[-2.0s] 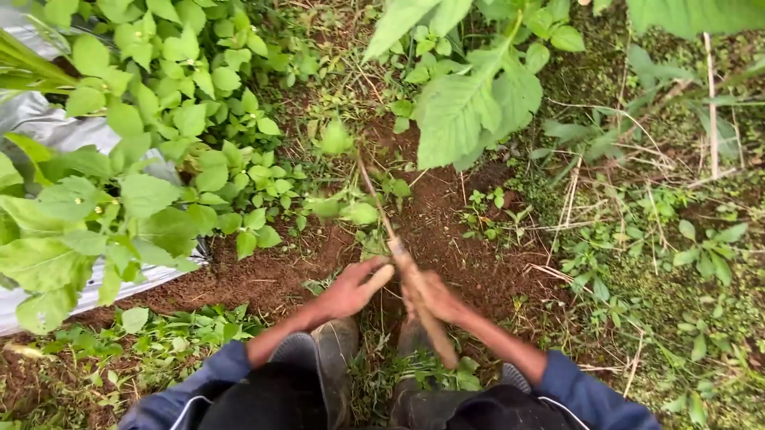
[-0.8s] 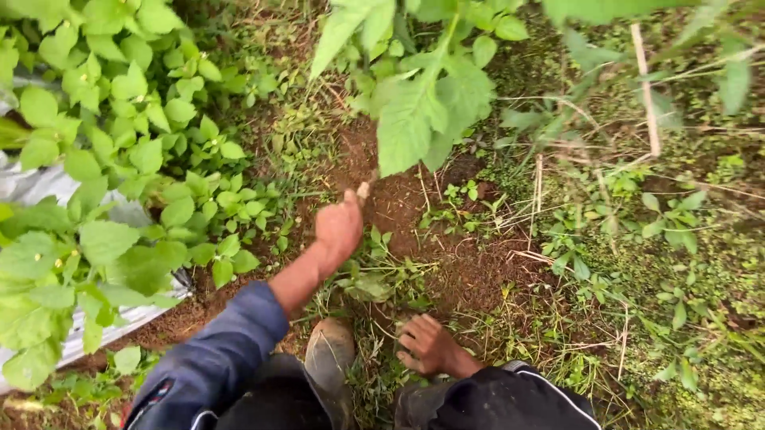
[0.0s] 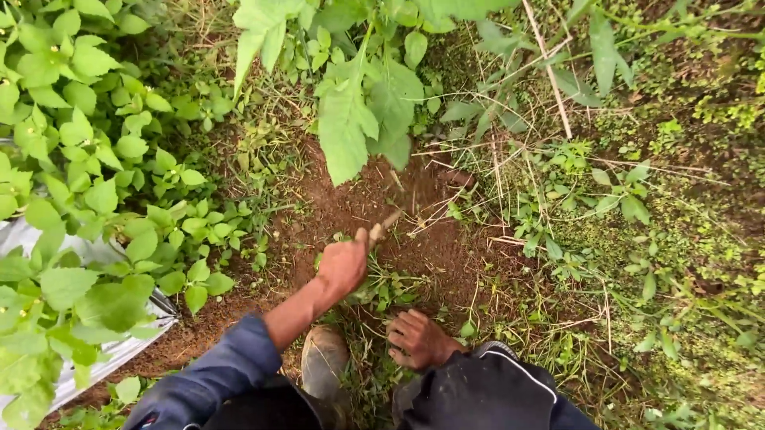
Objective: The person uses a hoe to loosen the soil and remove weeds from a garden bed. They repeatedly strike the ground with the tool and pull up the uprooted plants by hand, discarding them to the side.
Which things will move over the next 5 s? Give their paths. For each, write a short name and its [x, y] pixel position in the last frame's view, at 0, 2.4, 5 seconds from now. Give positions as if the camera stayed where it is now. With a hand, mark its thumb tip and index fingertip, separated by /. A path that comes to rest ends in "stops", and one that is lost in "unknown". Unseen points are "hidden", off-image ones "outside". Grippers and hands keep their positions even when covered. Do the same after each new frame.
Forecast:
hand hoe with curved blade and wooden handle: [375, 234] [301, 229] [350, 237]
left hand: [365, 248]/[355, 240] [303, 251]/[297, 253] [357, 253]/[353, 258]
right hand: [389, 349]/[392, 340] [416, 197]/[421, 201] [490, 261]/[480, 233]

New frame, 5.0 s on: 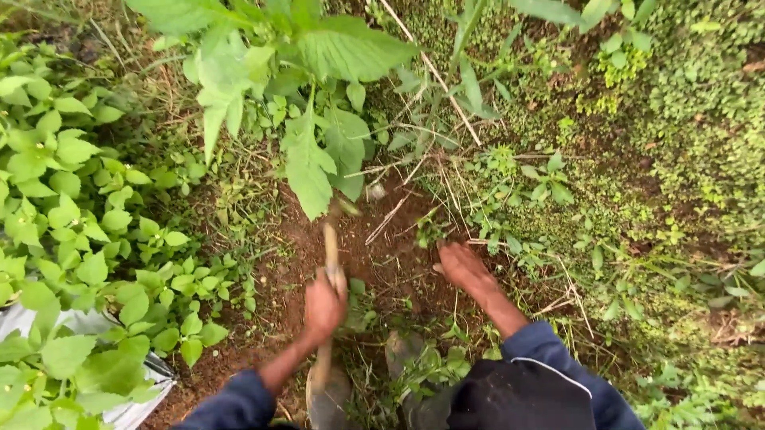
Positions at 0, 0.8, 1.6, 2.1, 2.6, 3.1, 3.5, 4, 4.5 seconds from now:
hand hoe with curved blade and wooden handle: [332, 265] [369, 289] [318, 247] [335, 241] [345, 244] [317, 250] [321, 271] [360, 296] [385, 281]
left hand: [341, 278]/[339, 284] [377, 303]/[368, 301] [335, 251]/[334, 261] [348, 247]/[350, 255] [357, 250]/[356, 256] [332, 252]/[328, 264] [327, 269]/[328, 280] [362, 298]/[356, 301] [386, 289]/[380, 290]
right hand: [460, 263]/[448, 241] [447, 272]/[442, 259] [437, 273]/[437, 255] [438, 277]/[441, 260] [440, 279]/[444, 263] [453, 274]/[449, 266] [443, 279]/[439, 274] [440, 280]/[438, 272] [442, 283]/[446, 269]

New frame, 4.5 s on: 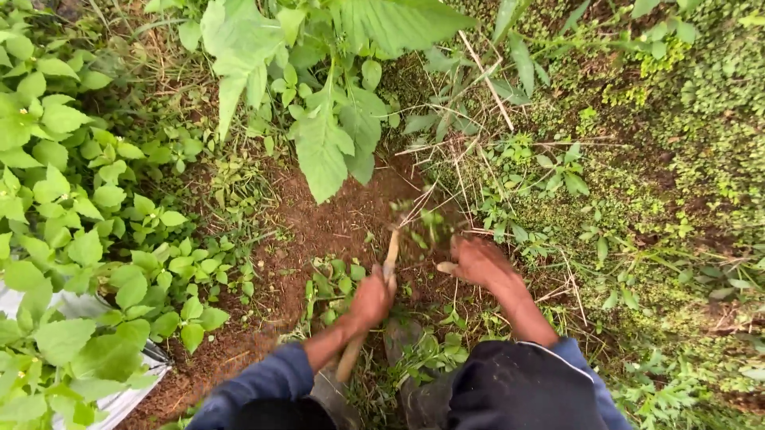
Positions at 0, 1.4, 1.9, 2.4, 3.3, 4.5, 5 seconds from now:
hand hoe with curved blade and wooden handle: [388, 268] [301, 232] [279, 278] [290, 344] [268, 361] [317, 186] [314, 206]
tall weed with large serrated leaves: [325, 62] [325, 62] [325, 62] [325, 62] [324, 25] [432, 205] [436, 220]
left hand: [390, 275]/[382, 276] [316, 246]/[309, 251] [287, 293]/[280, 293] [288, 359]/[282, 364] [252, 371]/[279, 391] [325, 201]/[316, 200] [327, 228]/[320, 227]
right hand: [451, 270]/[453, 256] [414, 263]/[423, 244] [390, 281]/[379, 258] [371, 321]/[367, 300] [301, 179]/[260, 133] [370, 181]/[384, 154] [376, 201]/[393, 172]

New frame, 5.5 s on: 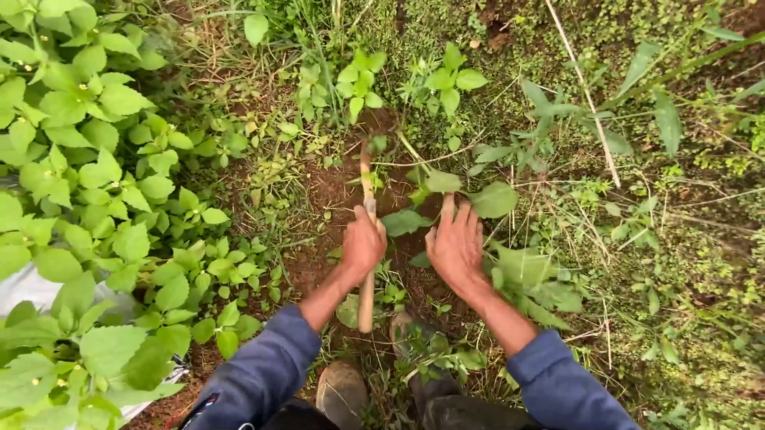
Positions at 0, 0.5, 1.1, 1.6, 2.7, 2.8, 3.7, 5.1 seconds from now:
hand hoe with curved blade and wooden handle: [369, 205] [365, 249] [373, 212] [355, 247] [330, 223] [320, 211] [322, 162] [304, 184]
tall weed with large serrated leaves: [496, 245] [494, 242] [524, 335] stops
left hand: [375, 225]/[374, 223] [364, 272]/[364, 270] [376, 231]/[374, 228] [358, 258]/[355, 255] [340, 238]/[334, 235] [329, 224]/[324, 229] [330, 182]/[333, 187] [323, 211]/[317, 205]
right hand: [438, 234]/[449, 200] [459, 228]/[460, 231] [459, 285]/[452, 270] [439, 330]/[439, 340] [427, 318]/[432, 303] [396, 337]/[404, 323] [390, 347]/[393, 338] [385, 344]/[389, 337]

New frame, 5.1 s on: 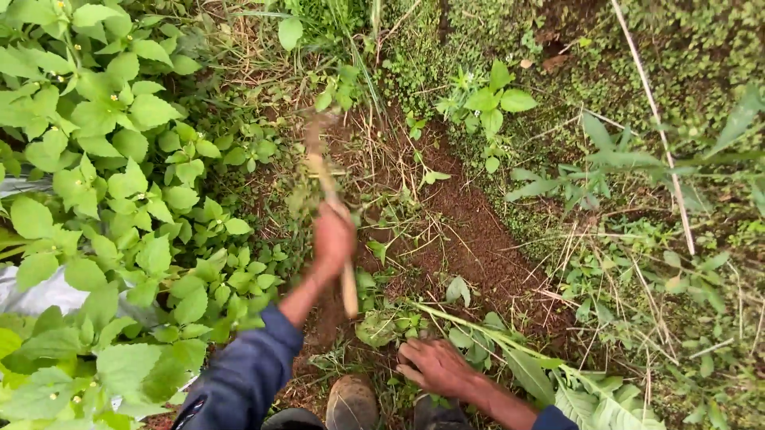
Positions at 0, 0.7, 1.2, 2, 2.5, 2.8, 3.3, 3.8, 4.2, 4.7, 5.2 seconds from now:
hand hoe with curved blade and wooden handle: [330, 193] [356, 227] [320, 210] [339, 208] [327, 212] [312, 209] [361, 244] [358, 236] [334, 232] [314, 221] [375, 226]
bunch of small uprooted weeds: [385, 313] [385, 313] [385, 313] [385, 313] [385, 313] [385, 313] [385, 313] [385, 313] [399, 277] stops
left hand: [347, 223]/[341, 216] [347, 240]/[357, 260] [333, 225]/[326, 223] [341, 226]/[336, 223] [333, 234]/[334, 238] [329, 232]/[329, 238] [355, 264]/[353, 262] [350, 247]/[356, 261] [338, 250]/[334, 255] [319, 234]/[314, 235] [371, 246]/[367, 246]

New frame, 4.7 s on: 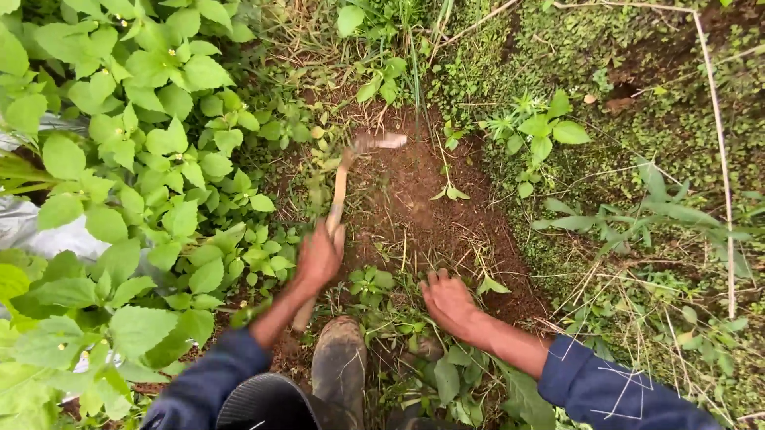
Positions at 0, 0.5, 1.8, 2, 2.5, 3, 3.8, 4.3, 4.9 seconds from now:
hand hoe with curved blade and wooden handle: [335, 215] [396, 232] [393, 236] [392, 247] [342, 211] [388, 274] [340, 261] [340, 300] [337, 278]
tall weed with large serrated leaves: [496, 382] [496, 382] [496, 382] [496, 382] [496, 382] [496, 382] [536, 384] [503, 405] [503, 405]
bunch of small uprooted weeds: [400, 299] [400, 299] [400, 299] [400, 299] [436, 246] [451, 340] [432, 320] [398, 319] [432, 387]
left hand: [339, 229]/[332, 229] [388, 252]/[383, 250] [383, 253]/[382, 251] [375, 273]/[375, 269] [350, 239]/[341, 237] [376, 285]/[367, 284] [334, 276]/[332, 280] [304, 312]/[301, 298] [329, 298]/[327, 291]
right hand: [423, 293]/[433, 288] [436, 287]/[430, 267] [457, 279]/[447, 265] [457, 294]/[447, 278] [436, 260]/[434, 214] [472, 354]/[466, 323] [508, 314]/[495, 304] [440, 356]/[418, 333] [454, 340]/[460, 332]

